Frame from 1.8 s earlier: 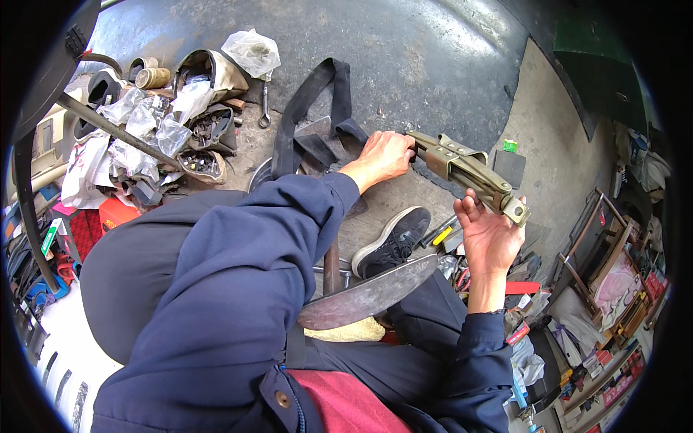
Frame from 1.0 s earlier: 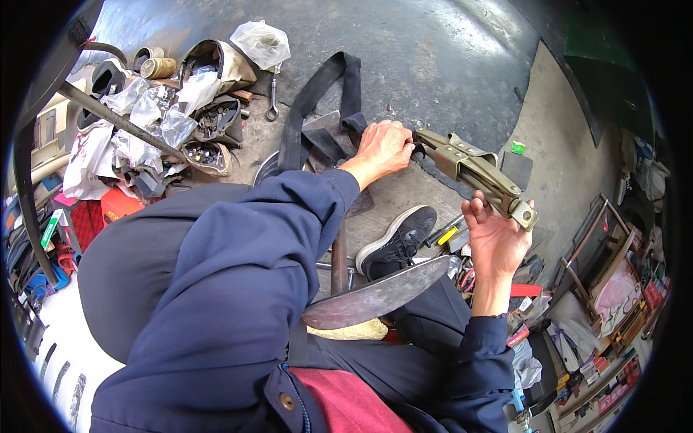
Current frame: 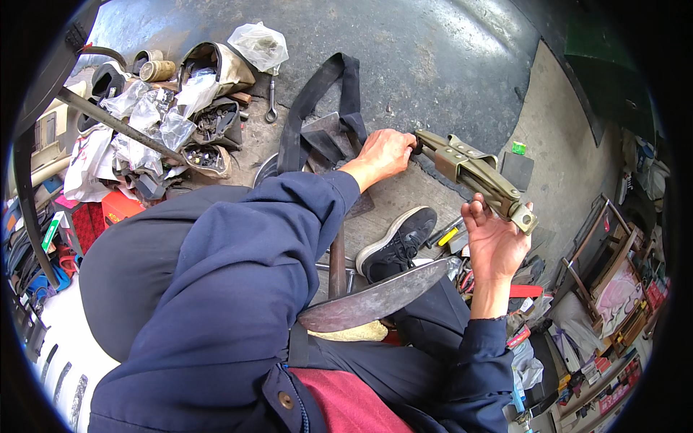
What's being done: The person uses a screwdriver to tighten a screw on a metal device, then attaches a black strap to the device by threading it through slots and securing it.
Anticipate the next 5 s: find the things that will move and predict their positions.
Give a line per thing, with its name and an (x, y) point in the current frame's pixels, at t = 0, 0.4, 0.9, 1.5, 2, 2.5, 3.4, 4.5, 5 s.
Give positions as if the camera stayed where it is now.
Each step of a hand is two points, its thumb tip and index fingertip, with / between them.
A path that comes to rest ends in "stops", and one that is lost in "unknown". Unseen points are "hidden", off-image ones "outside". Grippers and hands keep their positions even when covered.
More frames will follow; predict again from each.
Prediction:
brass-colored metal scissor jack: (473, 173) (474, 175) (473, 176) (473, 176) (473, 175) (468, 175) (436, 154) (484, 132) hidden
long black fabric strap: (332, 74) (333, 74) (333, 73) (334, 73) (334, 73) (340, 70) (410, 112) (387, 130) (492, 319)
left hand: (409, 148)/(412, 144) (416, 146)/(415, 138) (413, 149)/(410, 140) (412, 152)/(407, 137) (417, 154)/(412, 150) (426, 163)/(427, 127) (437, 169)/(461, 146) (473, 166)/(493, 121) unknown

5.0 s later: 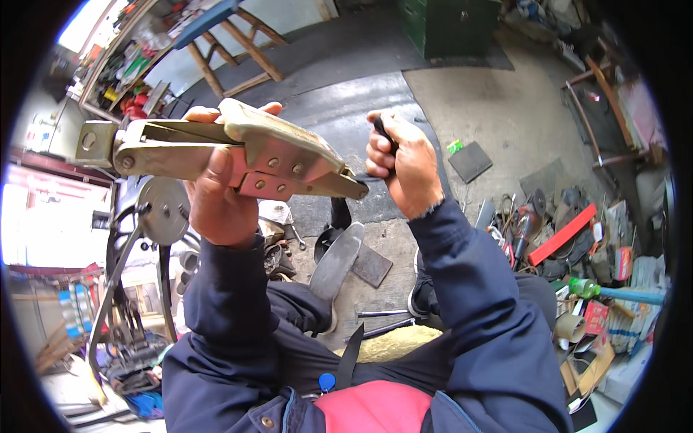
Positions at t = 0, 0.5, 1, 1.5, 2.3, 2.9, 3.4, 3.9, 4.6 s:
brass-colored metal scissor jack: (244, 155) (207, 231) (199, 213) (193, 188) (187, 206) (203, 178) (192, 185) (60, 103) (194, 137)
long black fabric strap: (340, 211) (314, 260) (294, 232) (293, 207) (335, 203) (350, 188) (367, 184) (413, 138) (377, 162)
left hand: (209, 156)/(212, 107) (149, 218)/(163, 191) (139, 213)/(153, 184) (146, 188)/(153, 160) (145, 186)/(146, 177) (150, 170)/(160, 147) (147, 155)/(153, 141) unknown
right hand: (387, 116)/(373, 122) (355, 221)/(352, 204) (355, 239)/(354, 246) (364, 221)/(368, 222) (393, 221)/(392, 226) (424, 243)/(433, 263) (444, 228)/(448, 248) (497, 168)/(493, 206) (486, 200)/(487, 220)

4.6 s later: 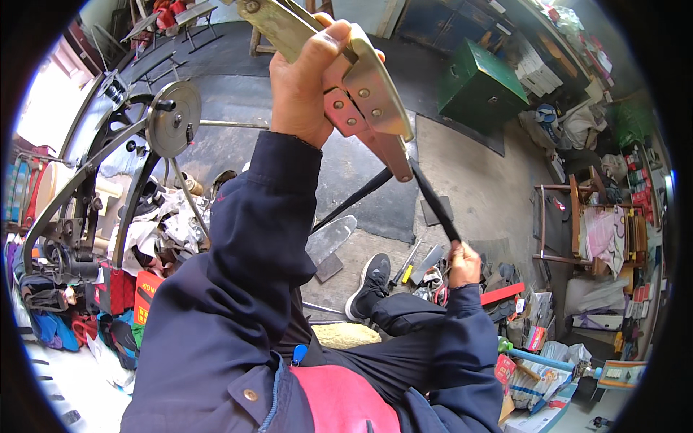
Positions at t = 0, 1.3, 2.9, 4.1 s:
brass-colored metal scissor jack: (346, 81) (318, 99) (367, 185) (382, 198)
long black fabric strap: (384, 176) (426, 202) (430, 224) (451, 225)
left hand: (336, 32)/(344, 29) (207, 40)/(271, 12) (340, 116)/(380, 127) (358, 144)/(396, 153)
right hand: (457, 241)/(450, 256) (481, 239)/(478, 245) (513, 191)/(499, 205) (527, 213)/(510, 225)

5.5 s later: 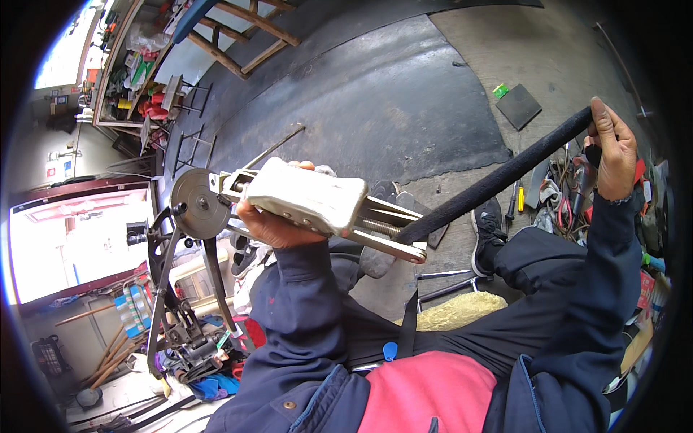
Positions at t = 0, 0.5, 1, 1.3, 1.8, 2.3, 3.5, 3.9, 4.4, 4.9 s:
brass-colored metal scissor jack: (309, 201) (356, 212) (388, 197) (381, 194) (366, 160) (351, 120) (417, 164) (489, 187) (470, 200) (370, 197)
long black fabric strap: (482, 188) (489, 215) (515, 169) (480, 188) (496, 138) (432, 134) (532, 134) (582, 189) (581, 188) (510, 182)
left hand: (238, 200)/(272, 160) (258, 196)/(313, 146) (295, 174)/(351, 133) (278, 170)/(344, 123) (277, 134)/(301, 117) (271, 120)/(299, 100) (354, 125)/(382, 124) (448, 133)/(469, 142) (430, 148)/(478, 146) (333, 166)/(367, 145)
right hand: (594, 101)/(583, 105) (525, 108)/(517, 122) (607, 71)/(598, 95) (527, 110)/(531, 138) (603, 93)/(583, 103) (580, 72)/(560, 76) (572, 40)/(568, 53) unknown

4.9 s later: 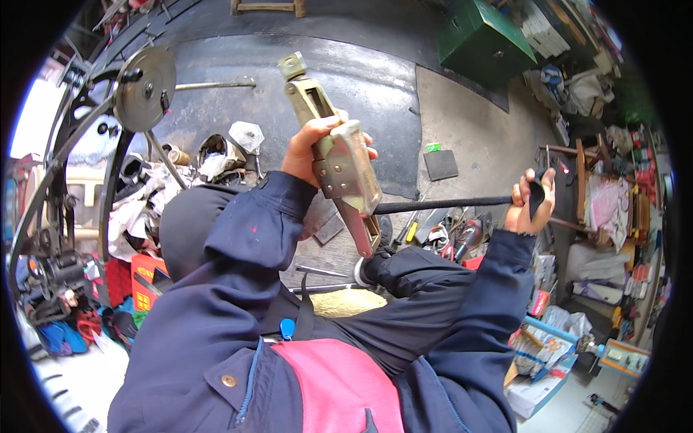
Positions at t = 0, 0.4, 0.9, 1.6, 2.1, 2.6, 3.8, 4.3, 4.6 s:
brass-colored metal scissor jack: (339, 160) (380, 172) (325, 163) (345, 88) (377, 81) (336, 59) (371, 71) (352, 73) (344, 57)
long black fabric strap: (433, 205) (434, 225) (434, 215) (430, 190) (425, 203) (442, 162) (429, 184) (436, 174) (443, 132)
left hand: (330, 117)/(358, 120) (319, 104)/(382, 106) (283, 109)/(325, 104) (317, 21)/(349, 22) (383, 27)/(383, 33) (318, 3)/(324, 10) outside/(378, 7) (332, 11)/(355, 21) outside/(324, 6)
right hand: (554, 170)/(544, 175) (496, 151)/(479, 157) (546, 185)/(533, 185) (536, 176)/(519, 177) (465, 168)/(454, 181) (528, 156)/(512, 168) (514, 162)/(499, 167) (547, 184)/(531, 191) (530, 169)/(512, 148)

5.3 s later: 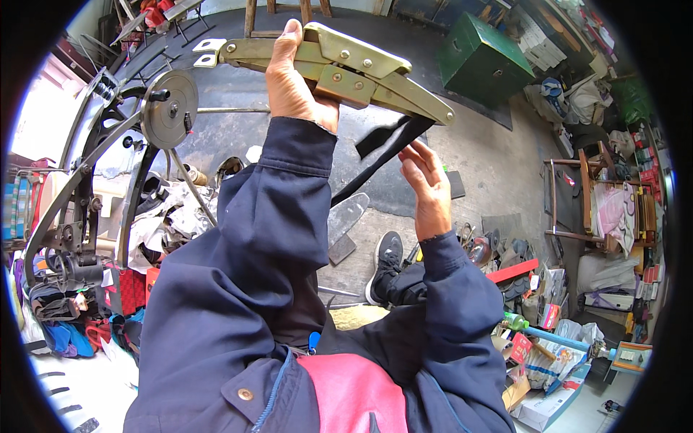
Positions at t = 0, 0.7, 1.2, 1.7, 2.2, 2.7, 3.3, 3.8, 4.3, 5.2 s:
brass-colored metal scissor jack: (338, 71) (270, 68) (331, 85) (321, 77) (322, 78) (330, 83) (346, 80) (322, 80) (327, 85) (347, 95)
long black fabric strap: (395, 146) (380, 146) (401, 165) (397, 180) (410, 182) (422, 174) (413, 175) (429, 187) (414, 186) (390, 158)
left hand: (288, 28)/(296, 24) (217, 41)/(233, 43) (283, 40)/(291, 48) (271, 42)/(282, 50) (262, 43)/(284, 47) (288, 47)/(305, 45) (274, 46)/(297, 42) (259, 46)/(283, 46) (263, 45)/(283, 55) (291, 48)/(307, 60)
right hand: (413, 159)/(412, 143) (396, 172)/(386, 152) (400, 131)/(428, 122) (404, 174)/(396, 161) (412, 167)/(404, 157) (435, 156)/(403, 141) (426, 168)/(403, 140) (445, 163)/(421, 150) (435, 156)/(433, 150) (426, 138)/(429, 128)

